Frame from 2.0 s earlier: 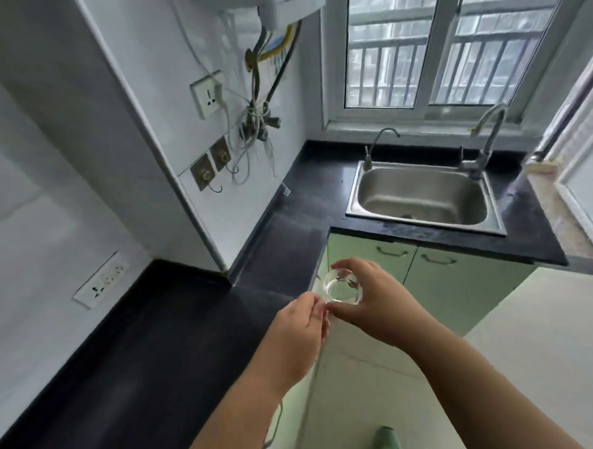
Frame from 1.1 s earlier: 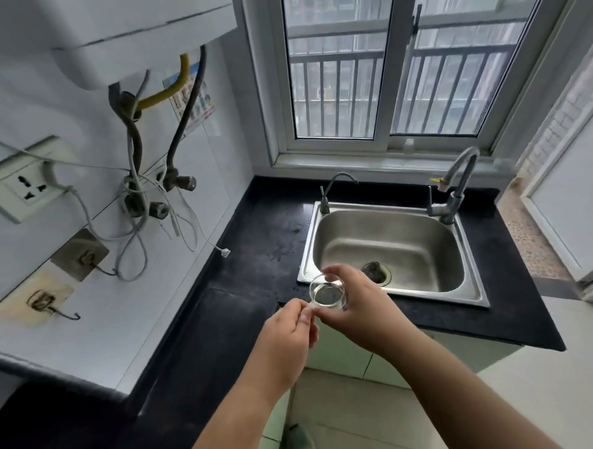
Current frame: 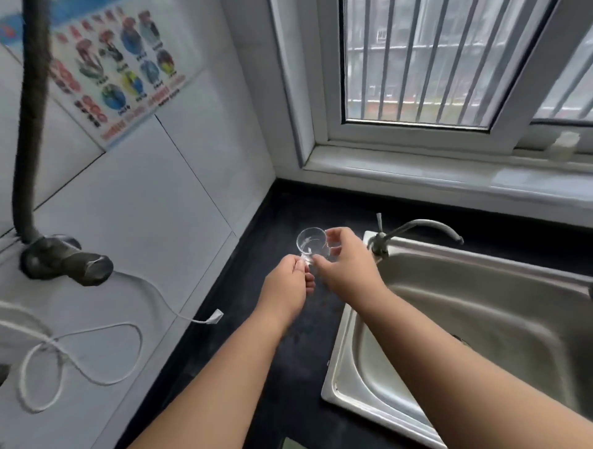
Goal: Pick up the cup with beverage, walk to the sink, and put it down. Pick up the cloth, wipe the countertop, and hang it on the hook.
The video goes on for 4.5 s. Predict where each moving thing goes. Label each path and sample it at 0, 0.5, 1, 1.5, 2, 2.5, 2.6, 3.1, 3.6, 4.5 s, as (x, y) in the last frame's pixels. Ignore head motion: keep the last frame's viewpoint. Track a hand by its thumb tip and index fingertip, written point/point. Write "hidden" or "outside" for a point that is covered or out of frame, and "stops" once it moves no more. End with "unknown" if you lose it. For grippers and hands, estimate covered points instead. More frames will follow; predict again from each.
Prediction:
small clear glass cup: (313, 244) (301, 225) (291, 206) (289, 201) (289, 201) (289, 201) (289, 201) hidden hidden hidden
left hand: (297, 261)/(311, 272) (290, 236)/(300, 245) (284, 219)/(292, 222) (287, 213)/(278, 209) (263, 258)/(261, 248) outside outside unknown
right hand: (313, 255)/(325, 235) (306, 238)/(306, 220) (294, 223)/(291, 206) (292, 217)/(296, 205) (295, 244)/(298, 226) (177, 377)/(168, 339) outside/(87, 421) unknown

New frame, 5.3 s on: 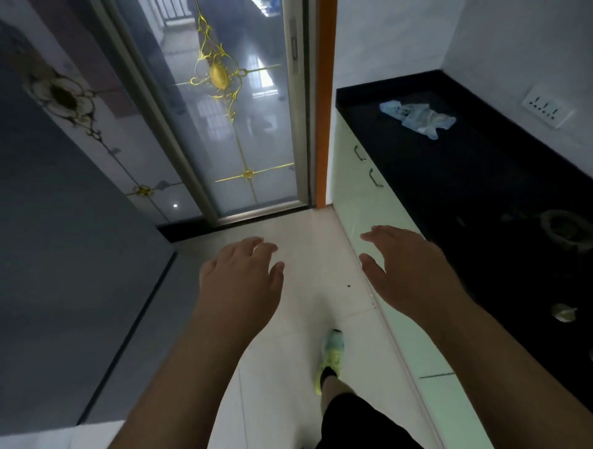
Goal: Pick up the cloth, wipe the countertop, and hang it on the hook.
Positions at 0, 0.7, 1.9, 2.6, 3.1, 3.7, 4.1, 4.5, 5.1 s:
light blue polka-dot cloth: (419, 118) (419, 118) (419, 118) (404, 81) (387, 56) (384, 70) (380, 109) (389, 178) (304, 331)
left hand: (280, 262)/(275, 241) (302, 112)/(299, 103) (365, 73)/(369, 71) (375, 70)/(384, 58) (377, 88)/(381, 90) (390, 45)/(402, 39) (380, 89)/(390, 87) (404, 152)/(404, 152) (341, 329)/(336, 330)
right hand: (365, 255)/(365, 234) (353, 116)/(358, 111) (388, 109)/(398, 107) (412, 70)/(417, 72) (396, 4)/outside (384, 66)/(406, 54) (382, 108)/(394, 104) (378, 182)/(394, 180) (270, 342)/(288, 350)

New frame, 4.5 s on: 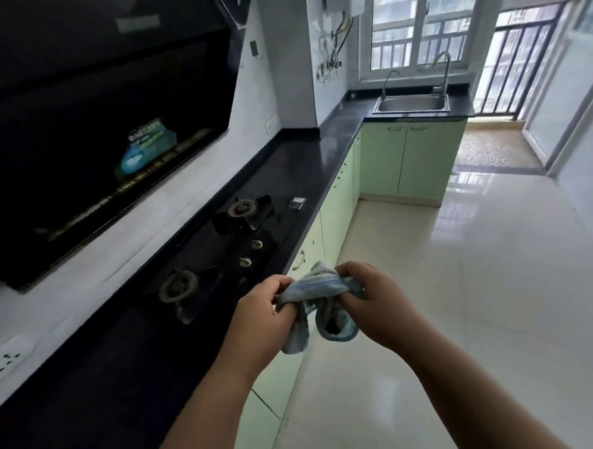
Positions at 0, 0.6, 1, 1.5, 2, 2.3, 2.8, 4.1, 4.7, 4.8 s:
light blue polka-dot cloth: (319, 301) (451, 246) (447, 186) (431, 156) (441, 118) (452, 113) (421, 96) (328, 135) (309, 144) (308, 151)
left hand: (295, 299)/(303, 288) (427, 238)/(434, 230) (425, 186)/(431, 182) (419, 151)/(420, 144) (428, 110)/(432, 108) (437, 107)/(439, 106) (408, 95)/(408, 96) (313, 133)/(314, 137) (287, 145)/(279, 147) (290, 152)/(279, 153)
right hand: (339, 291)/(330, 281) (478, 247)/(467, 235) (469, 186)/(461, 178) (452, 154)/(447, 148) (459, 110)/(450, 108) (468, 107)/(462, 108) (432, 96)/(433, 92) (326, 119)/(325, 119) (305, 119)/(301, 118) (304, 128)/(299, 126)

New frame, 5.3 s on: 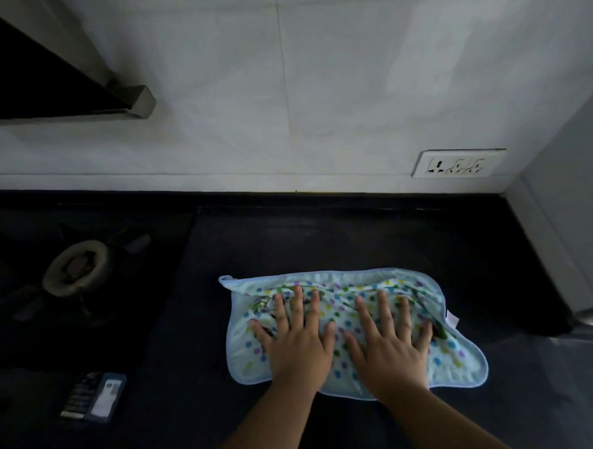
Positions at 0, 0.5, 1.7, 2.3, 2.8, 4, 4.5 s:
light blue polka-dot cloth: (345, 329) (332, 260) (329, 324) (359, 326) (308, 326) hidden hidden
left hand: (333, 321)/(313, 289) (328, 249)/(317, 223) (325, 353)/(314, 327) (350, 327)/(351, 296) (304, 333)/(286, 302) unknown
right hand: (347, 330)/(364, 294) (332, 260)/(341, 235) (332, 339)/(337, 315) (357, 324)/(383, 297) (312, 331)/(327, 296) unknown

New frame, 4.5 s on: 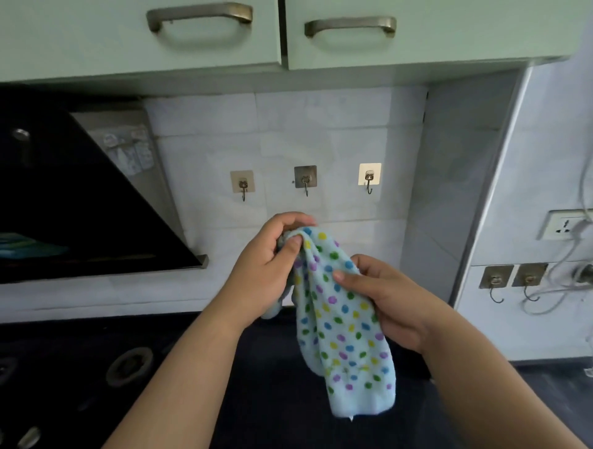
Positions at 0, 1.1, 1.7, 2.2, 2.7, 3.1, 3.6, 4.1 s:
light blue polka-dot cloth: (338, 319) (328, 280) (300, 267) (309, 259) (363, 232) (379, 231) (375, 211) (370, 213)
left hand: (295, 234)/(314, 221) (298, 283)/(289, 275) (246, 237)/(244, 236) (261, 235)/(248, 230) (309, 229)/(311, 226) (331, 232)/(330, 221) (331, 192)/(344, 191) (357, 209)/(353, 196)
right hand: (333, 277)/(338, 278) (339, 235)/(333, 202) (352, 218)/(353, 192) (360, 224)/(351, 201) (397, 185)/(393, 174) (410, 178)/(403, 164) (414, 182)/(411, 181) (384, 204)/(383, 190)

